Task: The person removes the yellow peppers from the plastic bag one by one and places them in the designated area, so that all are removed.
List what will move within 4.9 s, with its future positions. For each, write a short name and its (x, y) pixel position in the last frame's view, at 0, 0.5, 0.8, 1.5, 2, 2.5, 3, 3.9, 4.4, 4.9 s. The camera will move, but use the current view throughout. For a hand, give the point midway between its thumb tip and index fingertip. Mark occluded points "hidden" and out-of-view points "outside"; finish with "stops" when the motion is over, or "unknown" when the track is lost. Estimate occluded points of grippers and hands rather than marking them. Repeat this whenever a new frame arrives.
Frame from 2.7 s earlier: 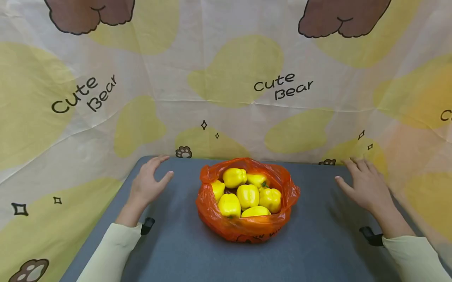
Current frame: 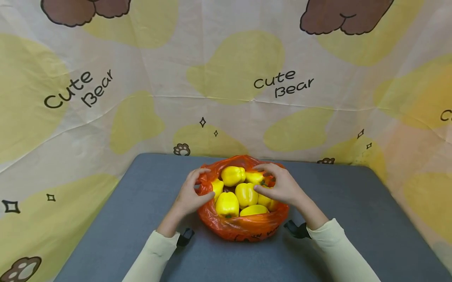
right hand: (251, 180) (242, 185) (240, 188) (238, 192) (237, 194) (237, 195) stops

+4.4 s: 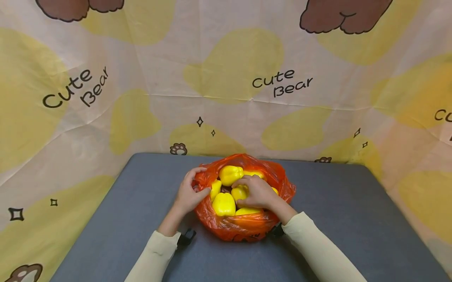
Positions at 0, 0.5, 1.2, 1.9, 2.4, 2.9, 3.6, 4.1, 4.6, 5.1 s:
yellow bell pepper: (241, 194) (241, 194) (244, 193) (248, 188) (252, 184) (261, 176) (282, 161) (303, 158) (309, 166) (309, 175)
right hand: (232, 196) (232, 194) (236, 191) (239, 185) (243, 180) (252, 171) (275, 156) (296, 153) (301, 161) (301, 171)

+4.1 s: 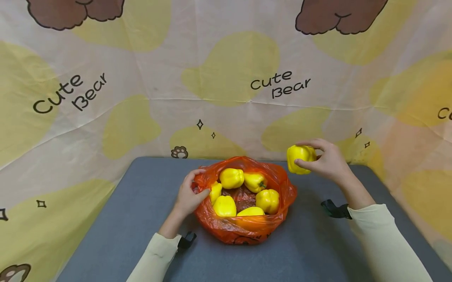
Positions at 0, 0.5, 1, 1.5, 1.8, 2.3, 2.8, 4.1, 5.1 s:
yellow bell pepper: (300, 159) (307, 166) (308, 176) (308, 181) stops
right hand: (293, 154) (300, 161) (300, 172) (301, 176) (299, 178) (298, 179) (298, 177) (299, 170) (274, 171)

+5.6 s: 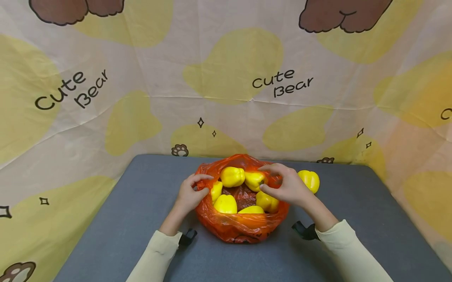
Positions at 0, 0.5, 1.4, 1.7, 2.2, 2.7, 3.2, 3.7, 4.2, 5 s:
yellow bell pepper: (267, 201) (267, 201) (267, 201) (266, 197) (264, 197) (265, 197) (265, 197) (266, 196) (266, 193) (274, 175)
right hand: (257, 180) (255, 186) (256, 192) (255, 193) (255, 196) (255, 199) (255, 197) (255, 195) (256, 190) (264, 171)

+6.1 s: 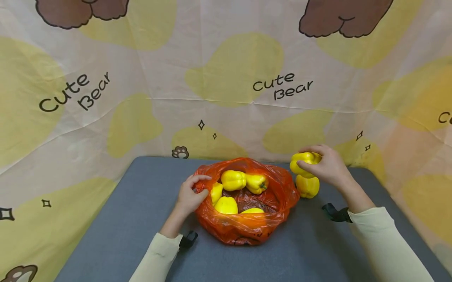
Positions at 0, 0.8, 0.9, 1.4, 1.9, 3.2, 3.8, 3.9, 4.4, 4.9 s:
yellow bell pepper: (305, 164) (331, 170) (332, 171) (335, 180) (334, 183) (331, 184) (331, 188) stops
right hand: (297, 158) (324, 164) (326, 166) (329, 175) (328, 180) (324, 184) (324, 186) (324, 186) (325, 185) (323, 178)

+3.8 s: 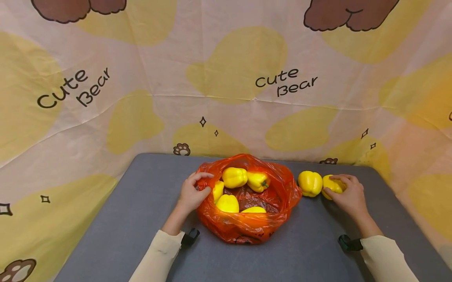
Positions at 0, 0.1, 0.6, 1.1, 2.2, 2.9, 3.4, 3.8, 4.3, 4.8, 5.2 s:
right hand: (327, 185) (327, 185) (328, 184) (326, 177) (286, 177) (264, 183) (252, 191) (247, 199) (246, 208) (246, 212) (245, 213)

